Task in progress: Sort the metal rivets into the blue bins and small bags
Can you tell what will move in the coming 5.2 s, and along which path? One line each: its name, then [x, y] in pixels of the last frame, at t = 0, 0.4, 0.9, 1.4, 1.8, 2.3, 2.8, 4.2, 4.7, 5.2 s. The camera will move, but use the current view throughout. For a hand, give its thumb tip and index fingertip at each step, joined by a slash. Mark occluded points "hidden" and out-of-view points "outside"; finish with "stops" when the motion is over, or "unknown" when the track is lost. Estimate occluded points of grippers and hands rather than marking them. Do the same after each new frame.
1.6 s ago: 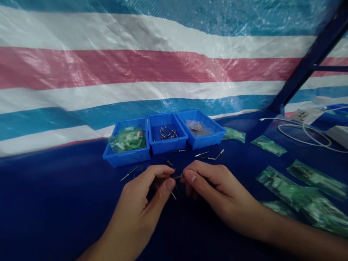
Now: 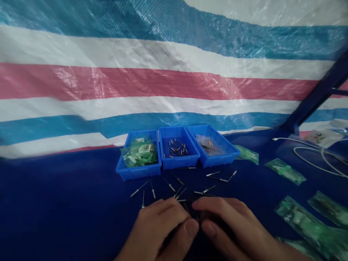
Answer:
metal rivet: [198, 197] [200, 196] [201, 194] [198, 191] [196, 192] [198, 198] [199, 195] [199, 201] [186, 170] hidden
left hand: [192, 219]/[189, 247] [201, 229]/outside [203, 226]/[203, 243] [201, 222]/[201, 231] [199, 221]/[200, 228] [197, 220]/[194, 237] [203, 225]/[200, 240] [204, 228]/[195, 255] [182, 199]/[181, 202] [149, 164]/[151, 160]
right hand: [207, 222]/[194, 224] [207, 245]/[203, 248] [214, 234]/[215, 246] [212, 229]/[212, 239] [213, 232]/[210, 240] [209, 244]/[205, 244] [212, 238]/[213, 248] [210, 244]/[211, 255] [215, 231]/[205, 223] [202, 217]/[196, 212]

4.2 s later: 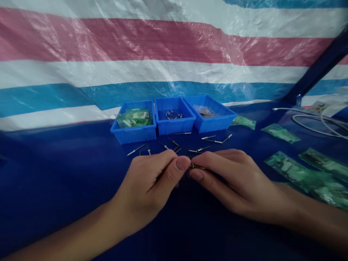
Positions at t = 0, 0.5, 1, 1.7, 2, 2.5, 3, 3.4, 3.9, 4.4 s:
metal rivet: [192, 165] [181, 140] hidden hidden hidden hidden hidden hidden hidden hidden
metal rivet: hidden hidden hidden [183, 162] [184, 164] [185, 163] [190, 161] [196, 160] [197, 153] [188, 155]
left hand: [187, 156]/[179, 183] [167, 136]/[167, 144] [137, 119]/[141, 120] [176, 161]/[180, 161] [179, 166]/[183, 163] [184, 165]/[182, 168] [187, 168]/[185, 170] [182, 160]/[182, 166] [182, 163]/[183, 167] [182, 166]/[184, 163]
right hand: [192, 170]/[194, 182] [196, 157]/[189, 157] [190, 164]/[185, 162] [192, 164]/[184, 166] [193, 164]/[185, 166] [196, 164]/[184, 166] [194, 169]/[182, 171] [192, 164]/[184, 166] [196, 157]/[187, 162] [193, 161]/[186, 166]

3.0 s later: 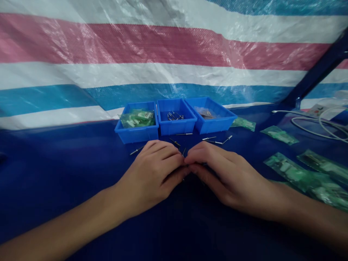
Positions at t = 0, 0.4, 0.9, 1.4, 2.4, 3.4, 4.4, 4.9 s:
metal rivet: [192, 160] [197, 159] [198, 152] [189, 154] hidden [189, 162] [188, 161] [188, 158]
left hand: [189, 167]/[187, 168] [185, 159]/[184, 164] [184, 162]/[185, 166] [184, 164]/[186, 162] [182, 164]/[191, 154] [188, 163]/[187, 166] [183, 157]/[179, 168] [185, 158]/[181, 165]
right hand: [196, 167]/[184, 169] [193, 163]/[186, 164] [198, 156]/[190, 161] [195, 159]/[188, 164] [191, 172]/[188, 179] [192, 161]/[205, 178] [194, 162]/[199, 174] [196, 158]/[200, 171]

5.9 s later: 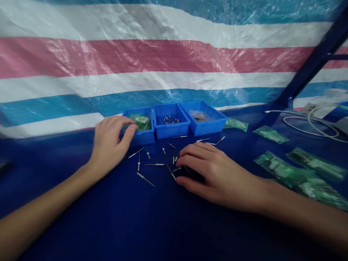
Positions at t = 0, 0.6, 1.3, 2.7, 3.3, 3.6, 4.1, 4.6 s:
metal rivet: [128, 115] [124, 122] hidden hidden hidden hidden hidden hidden
left hand: [134, 126]/[136, 128] [134, 124]/[135, 126] [141, 129]/[145, 134] [140, 136]/[140, 142] [148, 115]/[143, 119] [170, 112]/[168, 117] [173, 113]/[171, 120] unknown
right hand: [178, 178]/[179, 174] [182, 176]/[179, 178] [177, 174]/[174, 176] [179, 173]/[176, 178] [180, 172]/[177, 177] [181, 171]/[183, 180] [201, 152]/[197, 153] [261, 158]/[253, 159]

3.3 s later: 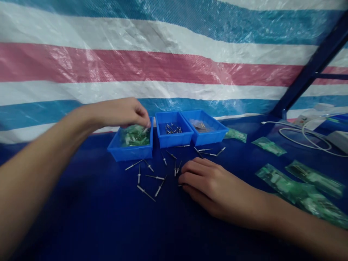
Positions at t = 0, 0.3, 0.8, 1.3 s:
left hand: [153, 125]/[147, 129] [174, 123]/[171, 127] [178, 126]/[176, 132] unknown
right hand: [185, 187]/[181, 192] [186, 186]/[187, 195] [207, 167]/[202, 167] [266, 173]/[257, 173]

